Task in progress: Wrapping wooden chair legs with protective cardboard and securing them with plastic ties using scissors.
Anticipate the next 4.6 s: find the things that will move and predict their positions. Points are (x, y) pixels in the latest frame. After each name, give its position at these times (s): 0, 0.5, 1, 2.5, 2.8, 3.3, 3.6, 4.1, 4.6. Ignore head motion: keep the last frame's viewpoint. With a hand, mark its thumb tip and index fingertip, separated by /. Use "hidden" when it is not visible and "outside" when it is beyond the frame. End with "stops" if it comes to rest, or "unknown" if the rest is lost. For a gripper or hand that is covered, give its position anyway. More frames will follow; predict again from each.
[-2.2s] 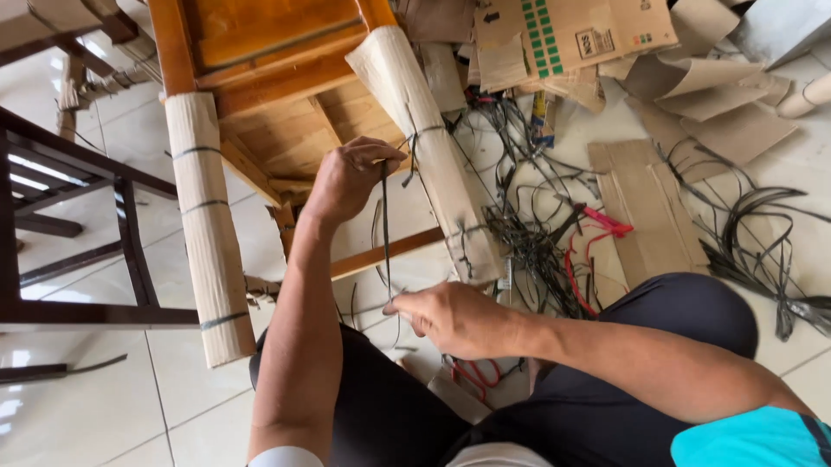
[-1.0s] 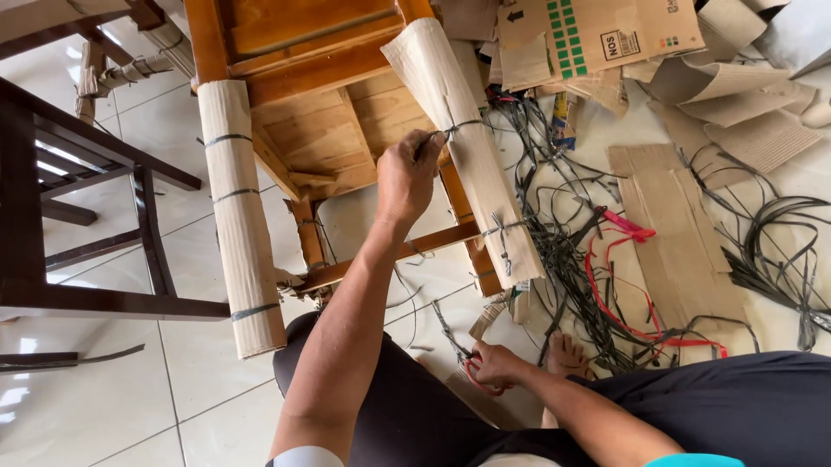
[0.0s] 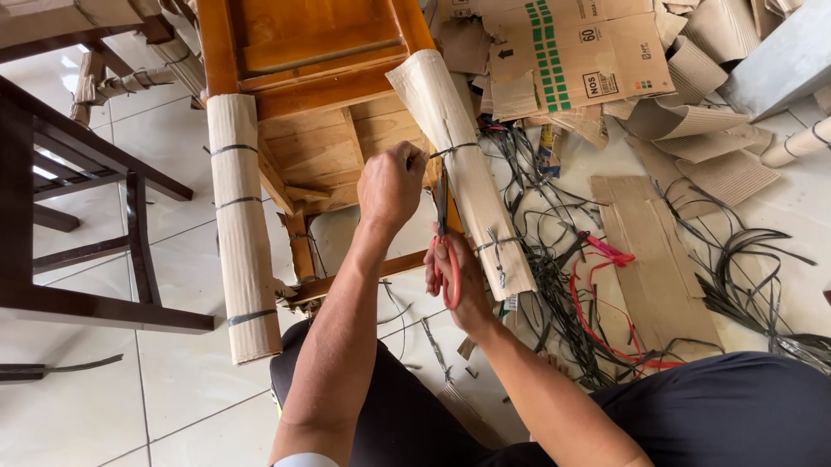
red-handled scissors: (444, 240) (438, 217) (438, 214) (485, 377) stops
short black plastic tie: (412, 162) (411, 165) (414, 163) (435, 156) (457, 129) (470, 121) (430, 133) (415, 125) (451, 71)
left hand: (424, 157)/(422, 166) (422, 164)/(421, 173) (420, 163)/(418, 174) (415, 91)/(460, 88) (424, 83)/(461, 63) (465, 118)/(419, 99) (405, 126)/(406, 137) (401, 113)/(409, 125) (446, 77)/(448, 75)
right hand: (439, 243)/(430, 229) (424, 210)/(424, 221) (426, 210)/(423, 207) (511, 164)/(539, 78) (491, 139)/(478, 156) (482, 126)/(482, 132) (445, 132)/(439, 137) (472, 133)/(461, 130) (459, 57)/(463, 76)

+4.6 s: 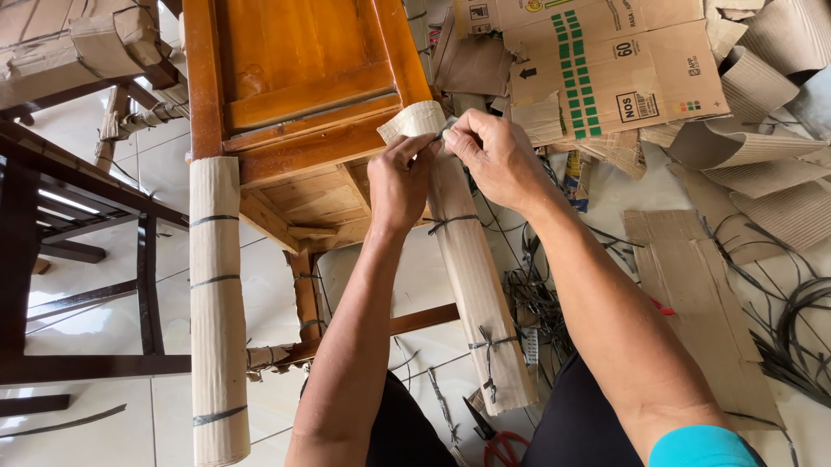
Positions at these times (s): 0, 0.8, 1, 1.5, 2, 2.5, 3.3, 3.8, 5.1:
short black plastic tie: (439, 139) (411, 151) (423, 152) (424, 157) (429, 150) (424, 149) (394, 170) (411, 164) (426, 145)
left hand: (435, 143)/(437, 139) (431, 139)/(443, 166) (433, 143)/(444, 161) (432, 157)/(438, 139) (429, 151)/(426, 155) (416, 155)/(406, 163) (411, 178)/(415, 194) (399, 141)/(413, 166) (426, 142)/(416, 128)
right hand: (444, 129)/(451, 147) (456, 134)/(453, 119) (443, 141)/(443, 140) (447, 162)/(446, 157) (449, 137)/(433, 123) (454, 131)/(459, 146) (439, 117)/(435, 138) (467, 123)/(467, 145) (439, 151)/(431, 138)

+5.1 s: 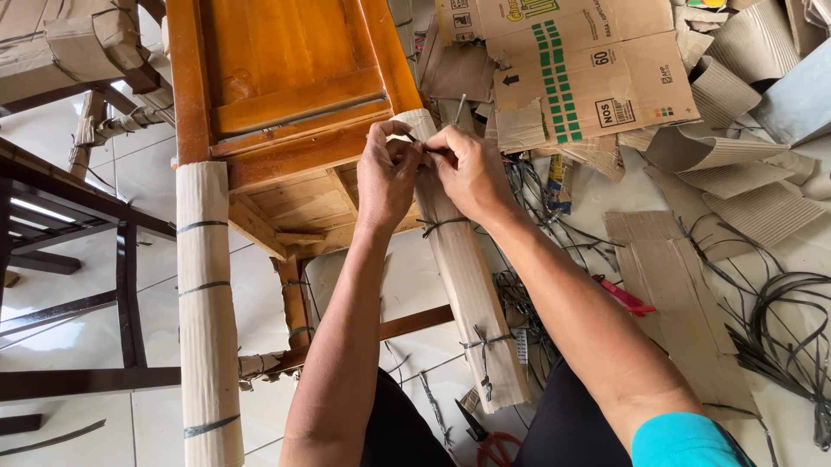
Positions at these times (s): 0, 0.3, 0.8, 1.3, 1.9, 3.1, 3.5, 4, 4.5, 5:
red-handled scissors: (492, 445) (492, 445) (492, 445) (492, 445) (492, 445) (492, 445) (485, 438) (499, 426) (591, 391) (560, 311)
short black plastic tie: (425, 147) (424, 147) (422, 152) (424, 154) (421, 162) (422, 165) stops
left hand: (418, 146)/(408, 132) (420, 164)/(404, 124) (414, 166)/(409, 130) (423, 171)/(424, 160) (393, 176)/(397, 186) (343, 306)/(338, 305) (365, 343)/(361, 329) (413, 304)/(406, 291) (438, 180)/(430, 152) (436, 138)/(441, 148)
right hand: (430, 154)/(422, 142) (424, 144)/(429, 137) (442, 158)/(425, 159) (428, 147)/(420, 159) (448, 148)/(461, 156) (520, 336)/(516, 336) (499, 453)/(492, 425) (494, 429)/(495, 431) (592, 407)/(577, 380) (556, 319)/(559, 301)

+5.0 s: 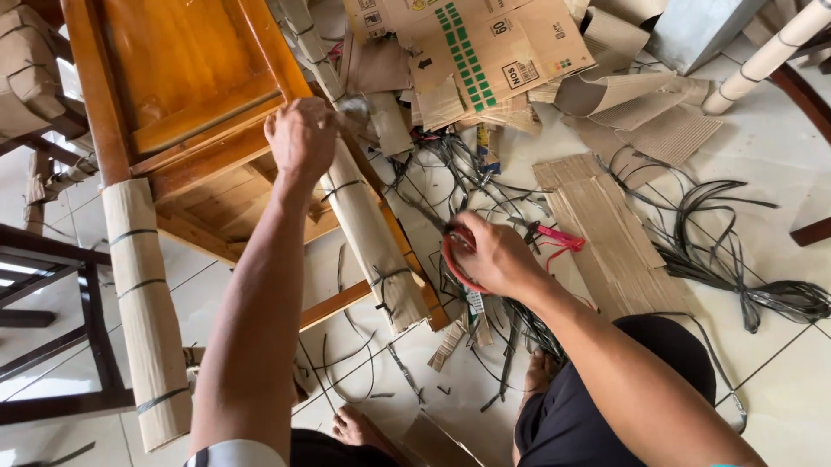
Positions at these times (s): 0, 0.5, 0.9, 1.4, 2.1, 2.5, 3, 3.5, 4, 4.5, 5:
red-handled scissors: (451, 243) (366, 180) (342, 174) (481, 293) (456, 400) stops
long black plastic tie: hidden hidden hidden hidden hidden hidden hidden hidden (464, 316) (428, 346) (398, 353)
left hand: (331, 120)/(338, 127) (301, 135)/(302, 138) (297, 125)/(293, 151) (348, 370)/(352, 373) (413, 429)/(414, 400) (409, 424)/(410, 398) (412, 420)/(414, 394) (409, 415)/(409, 388) (399, 413)/(395, 389) (427, 384)/(419, 361) (386, 369)/(403, 386)
right hand: (449, 250)/(452, 236) (369, 197)/(371, 167) (341, 168)/(347, 163) (465, 310)/(475, 286) (444, 353)/(451, 356) (457, 303)/(452, 292) (500, 273)/(498, 273) (468, 284)/(464, 290) (473, 314)/(468, 310) (461, 284)/(436, 269) (415, 353)/(413, 348)

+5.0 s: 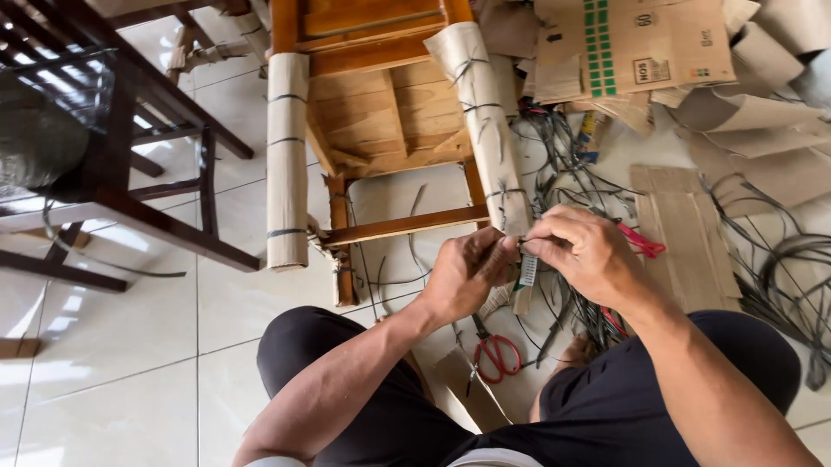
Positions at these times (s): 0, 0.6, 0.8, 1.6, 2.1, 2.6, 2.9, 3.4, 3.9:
long black plastic tie: (519, 240) (493, 219) (442, 217) (368, 212) (333, 191) (316, 190) (310, 190) (295, 160) (290, 180)
left hand: (515, 242)/(519, 265) (458, 216)/(462, 235) (399, 213)/(402, 222) (267, 192)/(277, 210) (279, 168)/(298, 190) (278, 176)/(294, 186) (256, 174)/(265, 186) (286, 170)/(292, 166) (289, 172)/(301, 177)
right hand: (529, 248)/(527, 245) (531, 211)/(533, 228) (492, 216)/(496, 233) (367, 211)/(367, 219) (332, 189)/(329, 195) (310, 191)/(309, 195) (304, 185)/(310, 193) (301, 166)/(304, 176) (287, 173)/(283, 181)

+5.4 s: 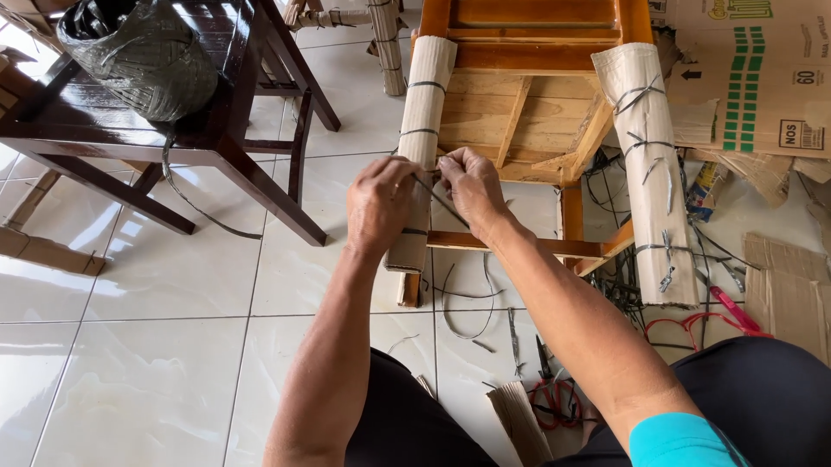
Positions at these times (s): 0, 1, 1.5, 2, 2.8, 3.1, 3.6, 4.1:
long black plastic tie: (435, 192) (455, 179) (445, 166) (430, 162) (428, 169) stops
left hand: (411, 171)/(419, 174) (427, 150)/(424, 155) (433, 152)/(431, 160) (426, 168)/(431, 157) (420, 174)/(417, 150) (416, 170)/(405, 143) (416, 173)/(421, 169) (410, 165)/(408, 166)
right hand: (438, 160)/(434, 168) (441, 210)/(436, 216) (445, 185)/(436, 182) (435, 155)/(432, 157) (432, 155)/(435, 162) (428, 172)/(425, 168) (430, 162)/(426, 171) (428, 164)/(431, 169)

